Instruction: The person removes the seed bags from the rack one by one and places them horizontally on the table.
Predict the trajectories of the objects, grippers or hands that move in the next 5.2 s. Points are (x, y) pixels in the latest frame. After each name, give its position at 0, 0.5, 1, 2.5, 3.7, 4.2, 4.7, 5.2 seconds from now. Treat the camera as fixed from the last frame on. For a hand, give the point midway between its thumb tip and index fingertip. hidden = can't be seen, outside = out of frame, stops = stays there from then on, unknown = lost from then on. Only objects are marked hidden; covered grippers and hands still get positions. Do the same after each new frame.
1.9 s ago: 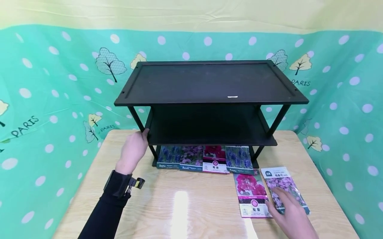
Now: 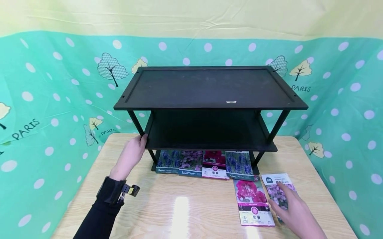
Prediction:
blue lavender seed packet: (239, 163) (239, 163) (239, 163) (238, 163) (240, 163) (242, 164) (241, 167) (233, 172)
right hand: (275, 194) (268, 183) (261, 176) (254, 178) (256, 176) (258, 178) (258, 184) (250, 189)

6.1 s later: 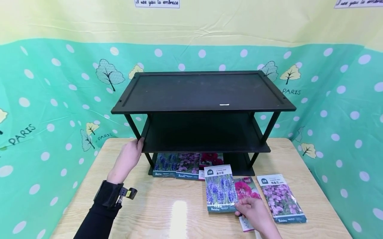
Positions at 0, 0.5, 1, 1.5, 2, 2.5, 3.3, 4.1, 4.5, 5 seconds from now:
blue lavender seed packet: (221, 189) (215, 202) (218, 206) (219, 203) (222, 200) stops
right hand: (238, 207) (233, 223) (234, 230) (234, 226) (236, 222) (238, 219) (241, 212) (243, 194) (239, 188) (235, 180)

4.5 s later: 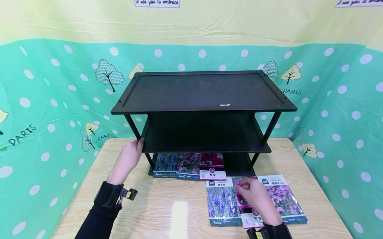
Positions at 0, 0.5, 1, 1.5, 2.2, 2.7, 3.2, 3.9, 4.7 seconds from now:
right hand: (239, 188) (235, 180) (229, 177) (227, 176) (226, 176) (226, 177) (228, 178) stops

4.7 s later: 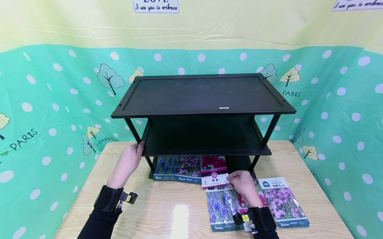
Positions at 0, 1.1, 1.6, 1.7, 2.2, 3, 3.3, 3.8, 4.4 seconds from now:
pink hollyhock seed packet: (214, 170) (214, 175) (213, 187) (213, 188) (205, 200) (195, 207) (193, 205) stops
right hand: (230, 180) (230, 190) (231, 204) (231, 207) (221, 220) (211, 229) (209, 224) (207, 218) (212, 207)

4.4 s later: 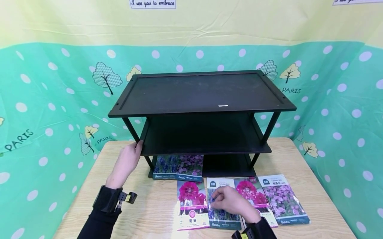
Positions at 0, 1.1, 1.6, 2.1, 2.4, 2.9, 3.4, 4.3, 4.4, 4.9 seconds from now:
purple flower seed packet: (190, 166) (190, 166) (190, 166) (189, 166) (190, 166) (190, 166) (191, 167) (190, 168) (186, 169) (166, 188)
right hand: (212, 206) (209, 190) (203, 182) (201, 181) (200, 179) (202, 176) (205, 177) (203, 178) (200, 181) (181, 201)

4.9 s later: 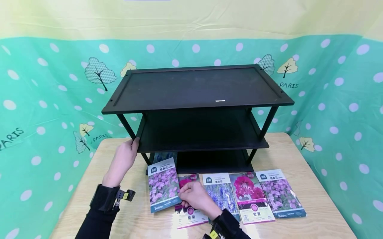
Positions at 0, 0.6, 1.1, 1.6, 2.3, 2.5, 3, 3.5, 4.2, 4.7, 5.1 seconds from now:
purple flower seed packet: (163, 185) (161, 196) (160, 200) (163, 197) (159, 202) stops
right hand: (179, 198) (174, 210) (172, 216) (176, 215) (172, 218) (172, 218) (174, 214) (183, 197) (184, 178) (180, 178) (177, 177)

